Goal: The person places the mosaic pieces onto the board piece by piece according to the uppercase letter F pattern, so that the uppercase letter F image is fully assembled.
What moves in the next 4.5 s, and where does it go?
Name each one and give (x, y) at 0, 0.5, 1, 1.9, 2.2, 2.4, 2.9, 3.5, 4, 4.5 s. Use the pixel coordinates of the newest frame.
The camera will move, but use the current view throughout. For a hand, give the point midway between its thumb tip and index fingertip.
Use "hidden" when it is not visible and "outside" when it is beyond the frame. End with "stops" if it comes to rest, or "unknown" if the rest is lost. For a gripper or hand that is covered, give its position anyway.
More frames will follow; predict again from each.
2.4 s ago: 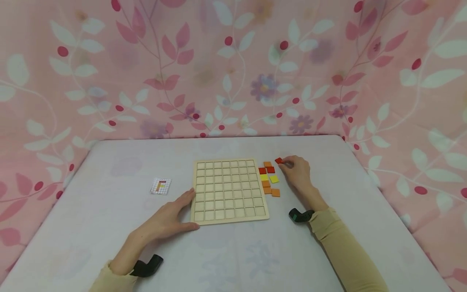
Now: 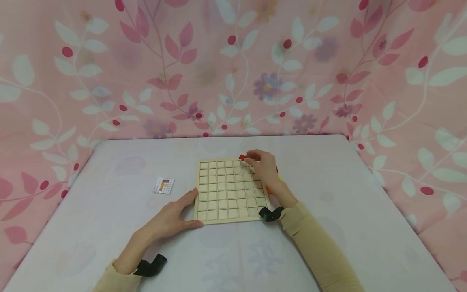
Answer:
red square mosaic tile: (242, 157) (241, 162) (238, 167) stops
right hand: (244, 156) (242, 161) (238, 166) (238, 169) (237, 169) (237, 169) (242, 162) (271, 160) (276, 167) (275, 169)

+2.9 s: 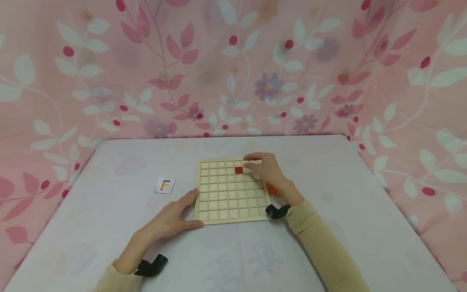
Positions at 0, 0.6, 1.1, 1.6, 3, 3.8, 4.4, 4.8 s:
red square mosaic tile: (276, 170) (276, 170) (276, 170) (274, 169) (275, 170) (266, 165) (246, 165) (237, 165)
right hand: (243, 162) (272, 160) (277, 167) (276, 170) (277, 170) (268, 166) (248, 164) (239, 165)

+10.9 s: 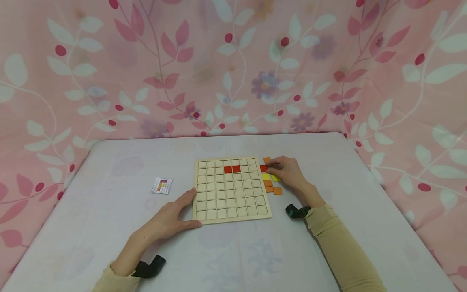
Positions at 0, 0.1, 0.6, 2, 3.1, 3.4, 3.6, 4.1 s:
red square mosaic tile: (263, 169) (264, 169) (264, 169) (247, 163) (225, 163) (221, 164) (220, 166) (219, 167)
right hand: (265, 169) (265, 169) (266, 169) (248, 163) (226, 163) (223, 164) (221, 166) (219, 166)

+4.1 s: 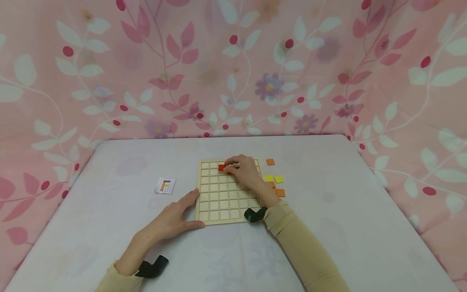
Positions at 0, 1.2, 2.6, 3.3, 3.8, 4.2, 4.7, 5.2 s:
right hand: (222, 167) (222, 170) (221, 170) (244, 161) (271, 166) (273, 174) (272, 183) (273, 179)

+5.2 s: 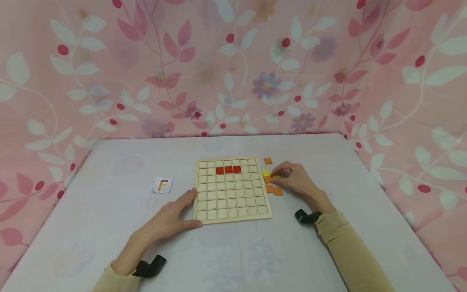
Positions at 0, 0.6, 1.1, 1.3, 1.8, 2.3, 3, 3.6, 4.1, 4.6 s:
orange square mosaic tile: (268, 179) (267, 179) (268, 178) (267, 178) (265, 174) (247, 174) (228, 173) (219, 173) (220, 175) (219, 177)
right hand: (271, 178) (268, 179) (268, 179) (269, 179) (266, 175) (247, 174) (229, 174) (220, 174) stops

